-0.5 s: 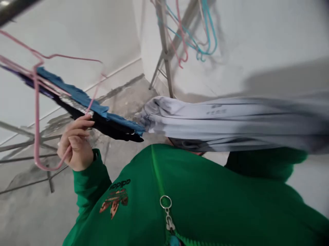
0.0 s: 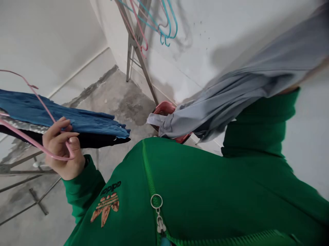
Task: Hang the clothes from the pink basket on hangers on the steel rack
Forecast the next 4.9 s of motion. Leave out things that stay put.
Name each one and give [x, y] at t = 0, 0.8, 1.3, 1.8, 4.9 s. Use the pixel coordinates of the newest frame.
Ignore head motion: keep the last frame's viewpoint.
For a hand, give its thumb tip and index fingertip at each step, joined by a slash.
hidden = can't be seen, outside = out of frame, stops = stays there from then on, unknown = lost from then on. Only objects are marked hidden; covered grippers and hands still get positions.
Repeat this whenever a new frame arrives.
blue garment: [67, 118] [67, 118] [78, 125] [88, 123] hidden
pink hanger: [39, 126] outside stops
pink hanger: outside outside outside outside [25, 127]
left hand: [80, 138]/[81, 135] [85, 137]/[72, 116] [41, 138]/[25, 131] [67, 121]/[59, 120] unknown

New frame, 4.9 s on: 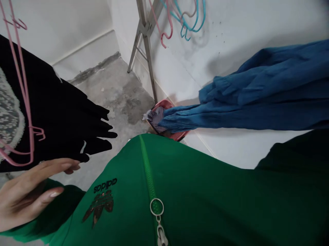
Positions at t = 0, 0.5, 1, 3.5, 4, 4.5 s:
pink hanger: [23, 96] [23, 96] [23, 96] [20, 94] [41, 101] [7, 81]
pink hanger: [18, 113] [18, 113] [18, 113] [18, 98] [36, 104] outside
pink hanger: outside outside outside outside [27, 116] outside

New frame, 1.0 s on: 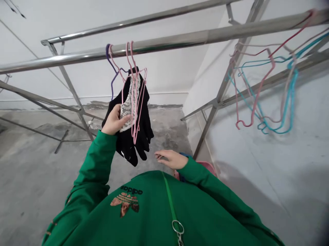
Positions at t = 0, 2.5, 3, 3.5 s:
pink hanger: [140, 96] [146, 109] [151, 115] [153, 105]
pink hanger: [135, 99] [142, 109] [146, 115] [145, 104]
pink hanger: [123, 82] [129, 109] [137, 117] [130, 102]
left hand: [131, 117]/[126, 109] [142, 139]/[147, 131] [144, 138]/[150, 130] [122, 132]/[115, 117]

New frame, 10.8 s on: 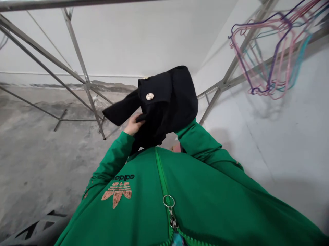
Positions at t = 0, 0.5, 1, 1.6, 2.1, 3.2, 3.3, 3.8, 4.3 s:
black garment with gold buttons: [162, 103] [166, 101] [136, 109] [162, 116] [170, 121] [142, 123] [138, 125] [138, 123] [145, 108]
purple hanger: [262, 55] [262, 55] [262, 55] [262, 55] [262, 55] [262, 55] [274, 22] [278, 13] [188, 93]
left hand: [145, 121]/[143, 116] [123, 81]/[120, 89] unknown

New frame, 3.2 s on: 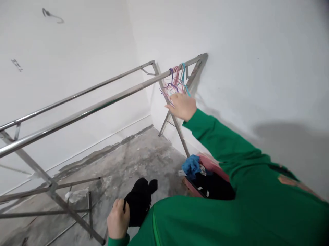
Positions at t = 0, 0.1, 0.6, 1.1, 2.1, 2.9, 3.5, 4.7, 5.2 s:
black garment with gold buttons: [139, 200] [136, 206] [135, 205] [133, 183] [143, 195] [145, 172] [133, 188] [135, 185] [135, 179]
purple hanger: [171, 87] [173, 99] [172, 96] [162, 157] [145, 184] [149, 163] [153, 156] [129, 179] [128, 169]
left hand: [123, 201]/[125, 209] [122, 202]/[125, 207] [119, 201]/[124, 203] [107, 174]/[108, 174] [98, 197]/[98, 193] [133, 168]/[132, 169] [130, 161]/[128, 169] [108, 191]/[106, 187] [106, 181]/[104, 179]
right hand: [165, 110]/[168, 105] [170, 102]/[177, 99] [179, 100]/[184, 100] [168, 156]/[164, 152] [143, 172]/[147, 170] [143, 158]/[145, 155] [146, 183]/[143, 180] unknown

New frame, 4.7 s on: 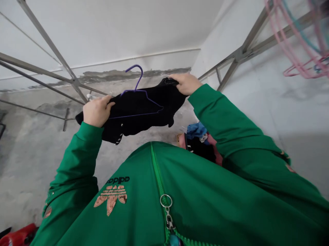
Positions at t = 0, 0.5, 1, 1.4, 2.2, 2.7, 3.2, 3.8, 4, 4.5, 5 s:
black garment with gold buttons: [139, 111] [141, 107] [141, 113] [148, 115] [141, 121] [148, 109] [155, 114] [171, 117] [163, 113] [154, 105] [147, 110]
purple hanger: [135, 103] [137, 91] [147, 101] [150, 109] [147, 112] [158, 101] [158, 100] [174, 95] [165, 89] [163, 86] [146, 89]
left hand: [113, 103]/[112, 100] [112, 92]/[111, 90] [128, 96]/[126, 94] [126, 106]/[132, 101] [115, 100]/[114, 97] [121, 115]/[124, 108] [134, 106]/[132, 96] [150, 103]/[147, 103] [139, 96]/[137, 96] [135, 94]/[132, 95] [120, 92]/[116, 92]

